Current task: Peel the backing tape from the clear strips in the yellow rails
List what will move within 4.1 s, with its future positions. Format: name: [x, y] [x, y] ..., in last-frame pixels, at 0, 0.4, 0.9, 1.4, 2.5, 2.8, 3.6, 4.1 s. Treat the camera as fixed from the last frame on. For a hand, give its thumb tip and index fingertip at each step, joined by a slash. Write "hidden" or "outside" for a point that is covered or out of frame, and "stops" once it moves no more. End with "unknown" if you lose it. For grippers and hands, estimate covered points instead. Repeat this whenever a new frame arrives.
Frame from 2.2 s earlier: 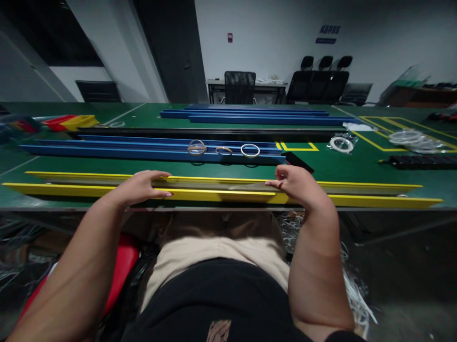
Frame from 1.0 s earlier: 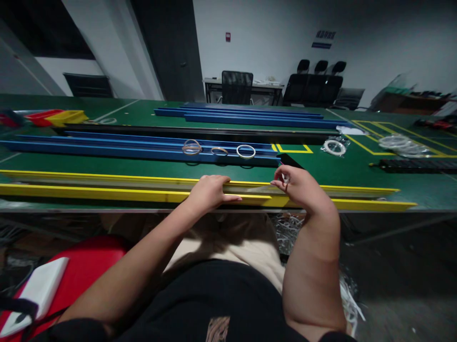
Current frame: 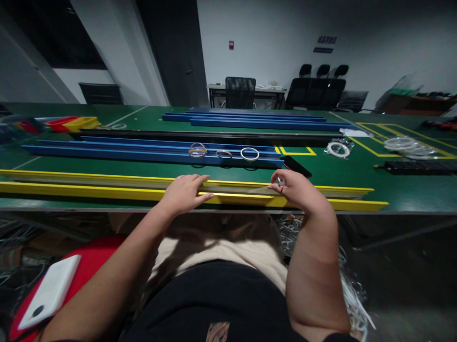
long yellow rail: [157, 191] [160, 191] [163, 191] [131, 189] [108, 189] [108, 189] [117, 190] [114, 187]
white backing tape strip: [278, 182] [281, 182] [283, 183] [282, 184] [280, 182] [281, 183] [283, 183] [289, 181]
left hand: [213, 194]/[209, 178] [251, 201]/[246, 178] [268, 204]/[255, 189] [215, 199]/[212, 181] [204, 198]/[199, 182] [205, 198]/[199, 181] [259, 207]/[252, 183] [232, 202]/[227, 181]
right hand: [271, 185]/[272, 184] [283, 185]/[272, 182] [283, 186]/[276, 185] [277, 186]/[275, 184] [273, 185]/[273, 182] [281, 186]/[272, 184] [279, 186]/[275, 183] [287, 185]/[282, 183]

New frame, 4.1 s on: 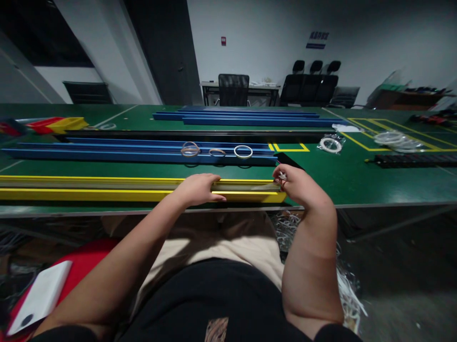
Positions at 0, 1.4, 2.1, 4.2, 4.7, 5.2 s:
long yellow rail: [100, 190] [84, 192] stops
white backing tape strip: [281, 178] [277, 179] [279, 178] [360, 203] [380, 201] [368, 202]
left hand: [225, 200]/[220, 180] [216, 199]/[212, 180] stops
right hand: [279, 181]/[274, 180] [278, 183]/[270, 181] [277, 182]/[273, 180] [376, 145]/[333, 144] [393, 155]/[370, 153] [396, 149]/[355, 160]

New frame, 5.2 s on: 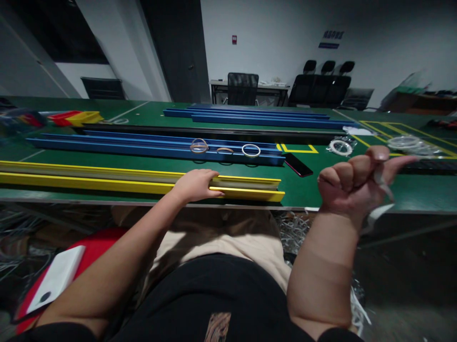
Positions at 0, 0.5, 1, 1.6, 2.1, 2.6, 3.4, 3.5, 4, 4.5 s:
white backing tape strip: [383, 204] [398, 196] [392, 170] hidden hidden hidden hidden hidden hidden hidden
right hand: [416, 152]/[371, 161] [439, 155]/[381, 168] [388, 149]/[389, 146] [362, 153]/[379, 144] [283, 153]/[279, 155] [242, 173]/[246, 176] [241, 176]/[249, 184] [242, 176]/[249, 184] [240, 177]/[248, 183] [238, 198]/[245, 181]

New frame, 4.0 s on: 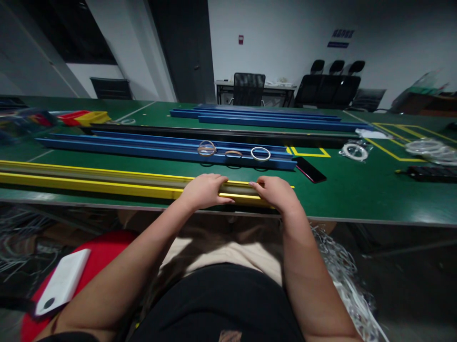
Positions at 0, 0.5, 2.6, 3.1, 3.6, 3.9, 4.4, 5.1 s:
long yellow rail: [111, 182] [104, 183] hidden [381, 139] [370, 205] [350, 212] [348, 213] [355, 210]
left hand: [233, 202]/[229, 183] [233, 204]/[234, 197] [157, 10]/[167, 51] [224, 166]/[228, 148] [219, 190]/[221, 188] [227, 192]/[221, 191] [219, 194]/[219, 186] [225, 206]/[222, 184]
right hand: [251, 183]/[258, 189] [249, 205]/[256, 187] unknown

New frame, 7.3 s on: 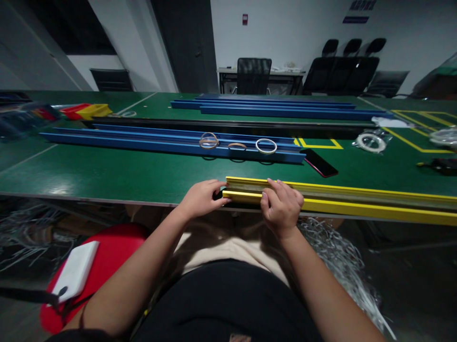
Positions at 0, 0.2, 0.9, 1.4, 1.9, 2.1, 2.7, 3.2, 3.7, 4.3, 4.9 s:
long yellow rail: [378, 205] [378, 205] [380, 206] [382, 205] [384, 205] [384, 206] [385, 206] [386, 205] [390, 207] [399, 209] [407, 212]
left hand: [228, 200]/[228, 187] [229, 200]/[227, 189] [228, 200]/[227, 189] [227, 201]/[229, 189] [228, 201]/[230, 190] [228, 201]/[229, 191] [229, 201]/[232, 192] [231, 202]/[233, 192] [233, 195]/[235, 196] [232, 184]/[237, 189] [236, 186]/[238, 192]

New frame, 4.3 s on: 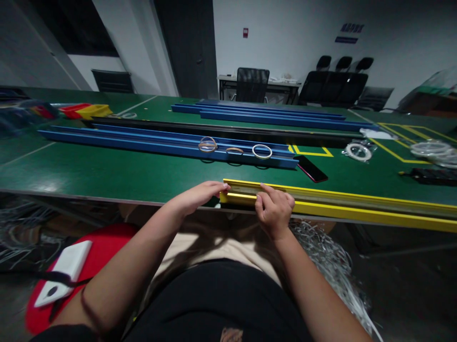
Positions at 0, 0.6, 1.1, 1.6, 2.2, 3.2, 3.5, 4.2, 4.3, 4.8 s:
long yellow rail: [375, 210] [382, 213] [390, 215] [392, 213] [389, 216] [395, 215] [396, 217] [376, 214] [360, 213] [331, 211]
white backing tape strip: hidden hidden [255, 192] [263, 196] [273, 190] [314, 190] [312, 180] [275, 194] [274, 194] [261, 188]
left hand: [229, 186]/[233, 191] [233, 188]/[234, 194] [256, 195]/[261, 196] [257, 198]/[259, 192] [245, 204]/[240, 201] [247, 205]/[240, 201] [283, 207]/[279, 184] [260, 205]/[251, 188] [241, 202]/[235, 184] [201, 197]/[201, 176]
right hand: [259, 197]/[258, 197] [259, 198]/[258, 197] [259, 198]/[258, 189] [264, 196]/[261, 195] [283, 187]/[278, 189] [359, 164]/[348, 169] [313, 178]/[310, 184] [289, 196]/[278, 195] [289, 192]/[278, 192] [270, 186]/[272, 192]

